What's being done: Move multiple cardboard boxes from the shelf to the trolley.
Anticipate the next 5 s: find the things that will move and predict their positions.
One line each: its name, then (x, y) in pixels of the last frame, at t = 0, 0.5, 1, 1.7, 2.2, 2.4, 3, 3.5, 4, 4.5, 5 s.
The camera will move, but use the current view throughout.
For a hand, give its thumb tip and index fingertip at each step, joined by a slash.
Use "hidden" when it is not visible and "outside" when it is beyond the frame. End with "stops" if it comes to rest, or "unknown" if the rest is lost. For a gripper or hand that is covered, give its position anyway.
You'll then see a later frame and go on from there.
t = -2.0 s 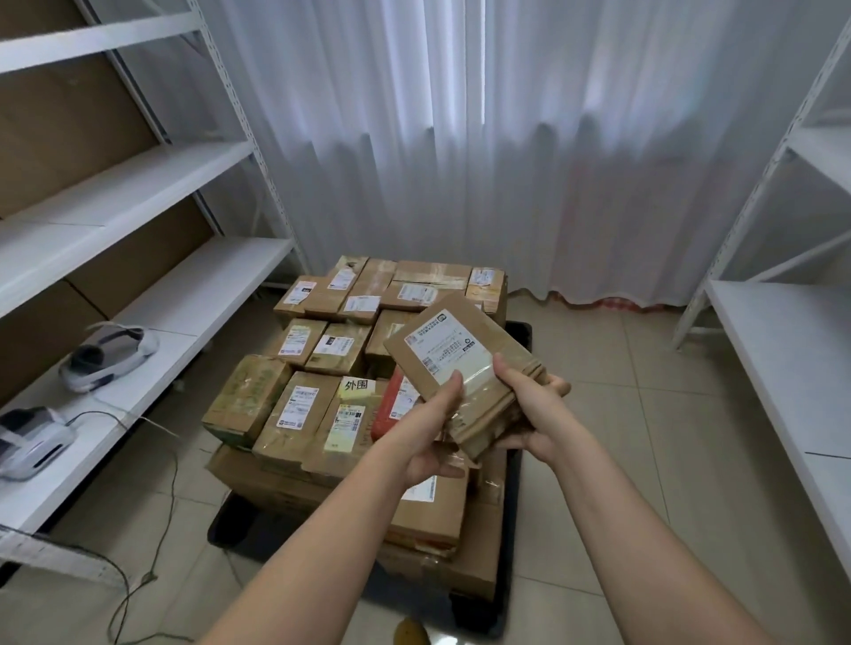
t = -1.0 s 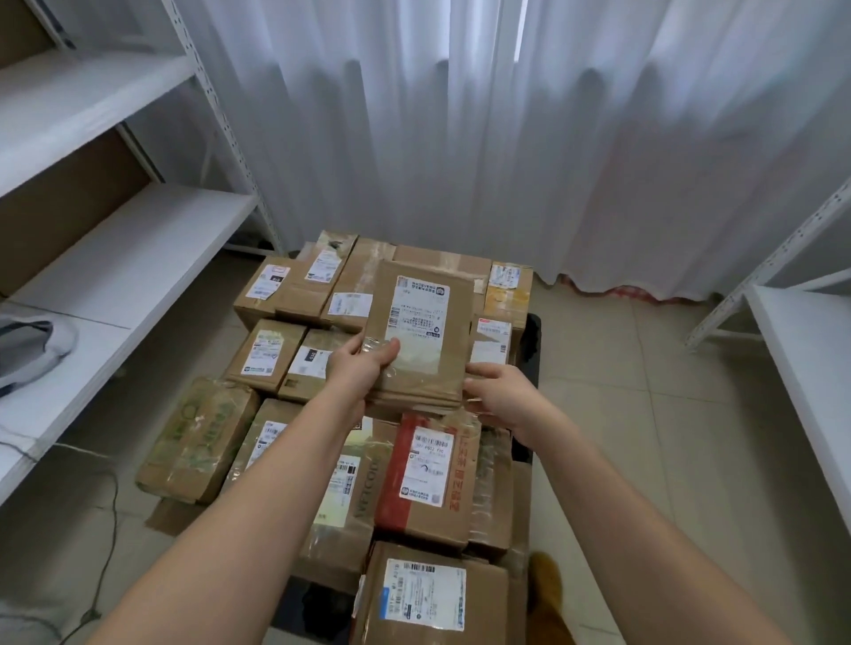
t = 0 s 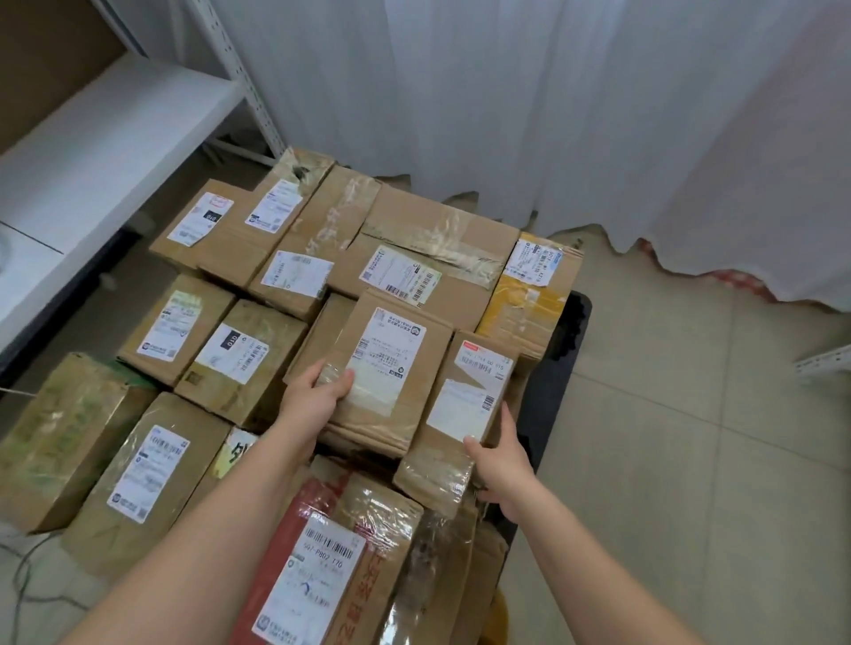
taped brown box with white shipping label: (382, 372) (387, 385) (384, 384) (377, 389) stops
left hand: (351, 370)/(328, 358) (351, 390)/(340, 365) (357, 387)/(325, 359) (304, 439)/(301, 400) outside unknown
right hand: (467, 436)/(504, 399) (477, 444)/(501, 399) (477, 447)/(507, 395) (447, 507)/(488, 444) unknown

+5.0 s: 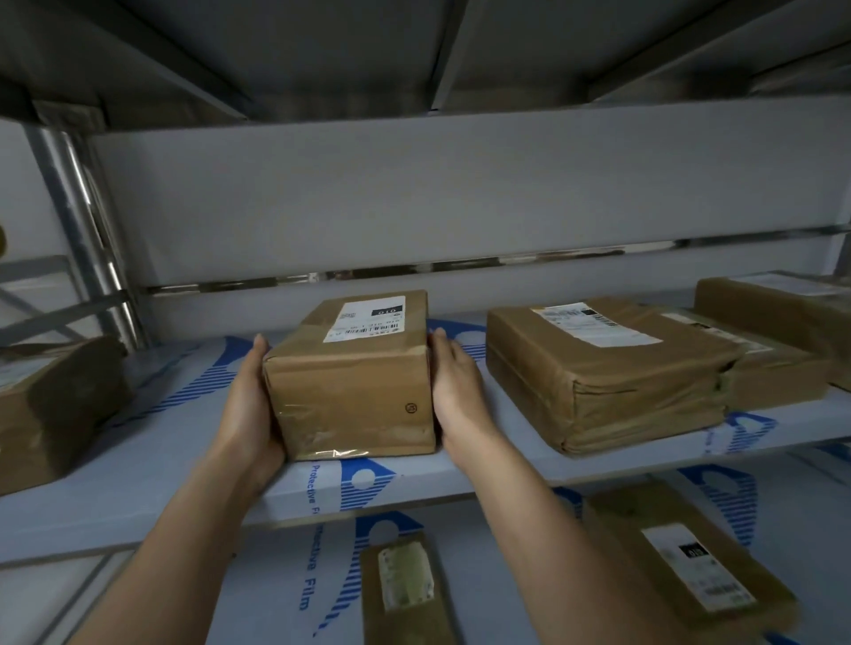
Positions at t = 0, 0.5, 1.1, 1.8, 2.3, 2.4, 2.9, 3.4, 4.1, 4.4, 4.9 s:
brown box with black 010 label: (354, 376) (353, 344) (310, 387) hidden hidden hidden hidden hidden hidden hidden hidden
left hand: (268, 334)/(321, 341) (261, 324)/(329, 328) (201, 426)/(225, 407) unknown
right hand: (437, 325)/(418, 332) (420, 310)/(389, 307) (389, 353)/(332, 355) unknown

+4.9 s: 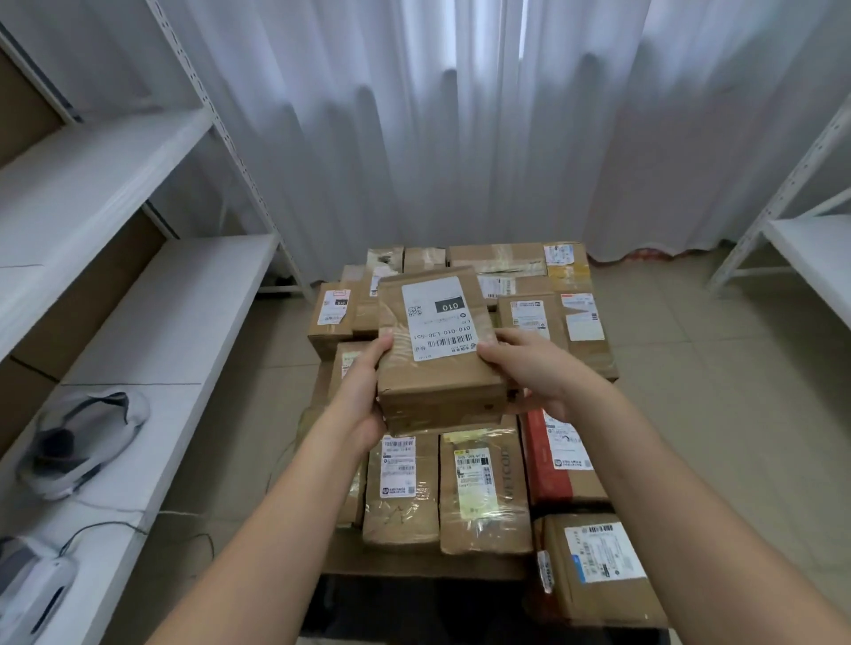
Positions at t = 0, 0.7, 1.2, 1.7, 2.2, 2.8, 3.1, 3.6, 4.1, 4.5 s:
brown box with black 010 label: (436, 348) (402, 402) (340, 386) (305, 335) (271, 342) (324, 360) (349, 326) (346, 305) (350, 355) (351, 351)
left hand: (397, 335)/(418, 349) (366, 393)/(380, 405) (296, 382)/(318, 389) (275, 324)/(288, 334) (254, 323)/(270, 339) (304, 346)/(316, 359) (325, 320)/(337, 327) (327, 306)/(329, 308) (328, 370)/(336, 362) (321, 382)/(336, 356)
right hand: (474, 342)/(473, 340) (429, 399)/(436, 389) (361, 378)/(371, 365) (321, 336)/(321, 332) (280, 338)/(290, 328) (333, 366)/(357, 359) (372, 346)/(399, 335) (363, 329)/(380, 322) (368, 381)/(383, 375) (370, 392)/(386, 371)

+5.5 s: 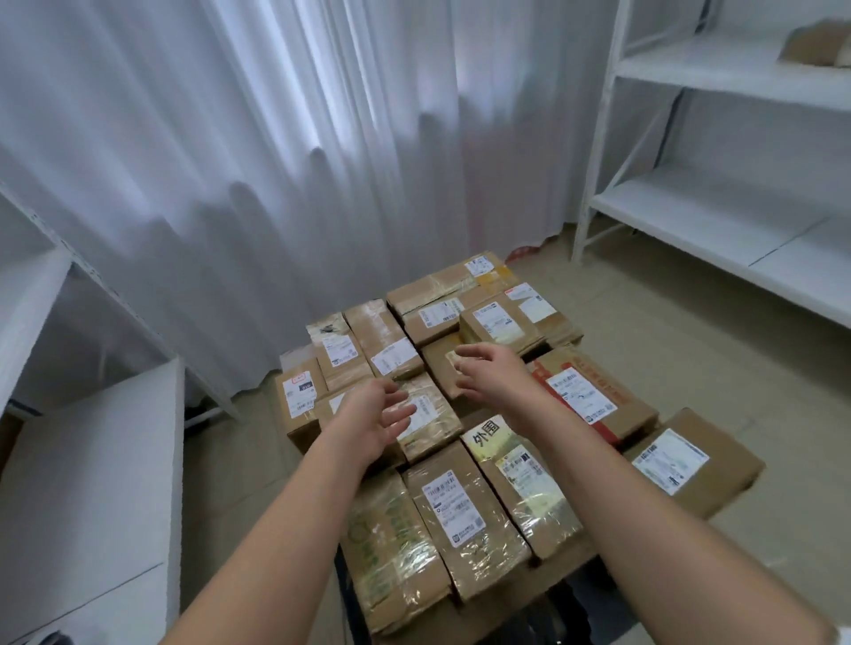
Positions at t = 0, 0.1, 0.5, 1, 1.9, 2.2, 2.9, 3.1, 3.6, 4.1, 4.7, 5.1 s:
left hand: (396, 392)/(402, 390) (428, 378)/(435, 373) (753, 320)/(784, 321) unknown
right hand: (462, 364)/(453, 350) (503, 344)/(487, 342) outside unknown

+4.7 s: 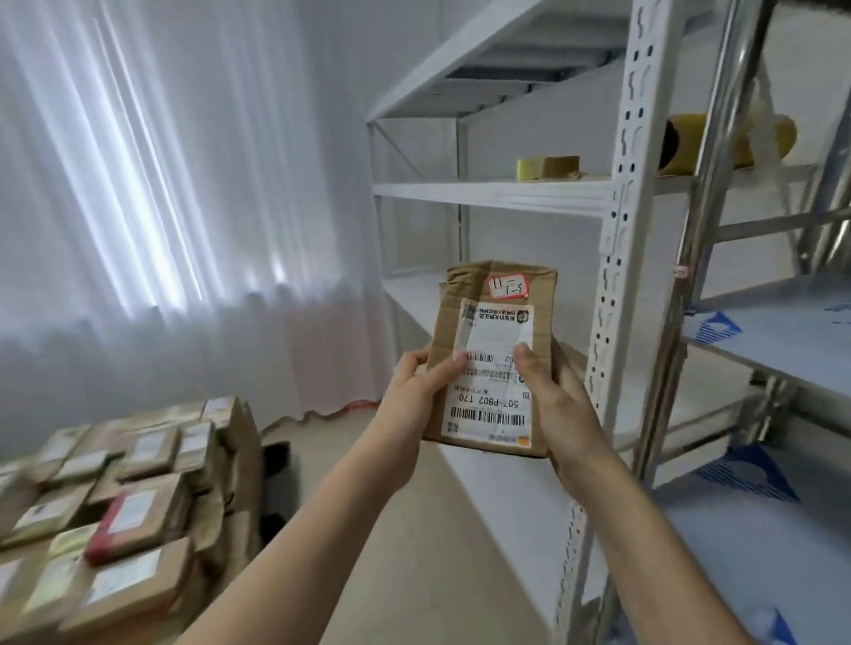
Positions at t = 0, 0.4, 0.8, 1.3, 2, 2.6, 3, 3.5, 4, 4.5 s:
brown box with 2006 sticker and red-edged tag: (492, 358) (118, 446) outside outside outside outside outside outside outside outside
left hand: (468, 357)/(454, 359) (91, 445)/(112, 452) outside outside outside outside outside outside outside outside
right hand: (514, 344)/(508, 323) (139, 422)/(165, 401) outside outside outside outside outside outside outside outside

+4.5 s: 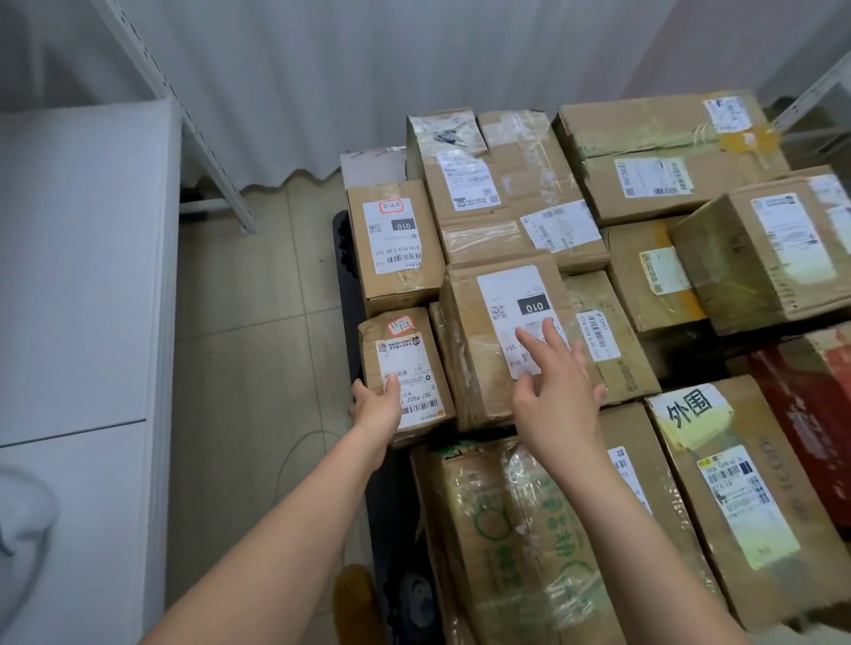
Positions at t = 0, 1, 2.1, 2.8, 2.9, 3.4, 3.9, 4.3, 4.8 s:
brown box with 2006 sticker and red-edged tag: (406, 372) outside hidden hidden hidden hidden hidden hidden hidden

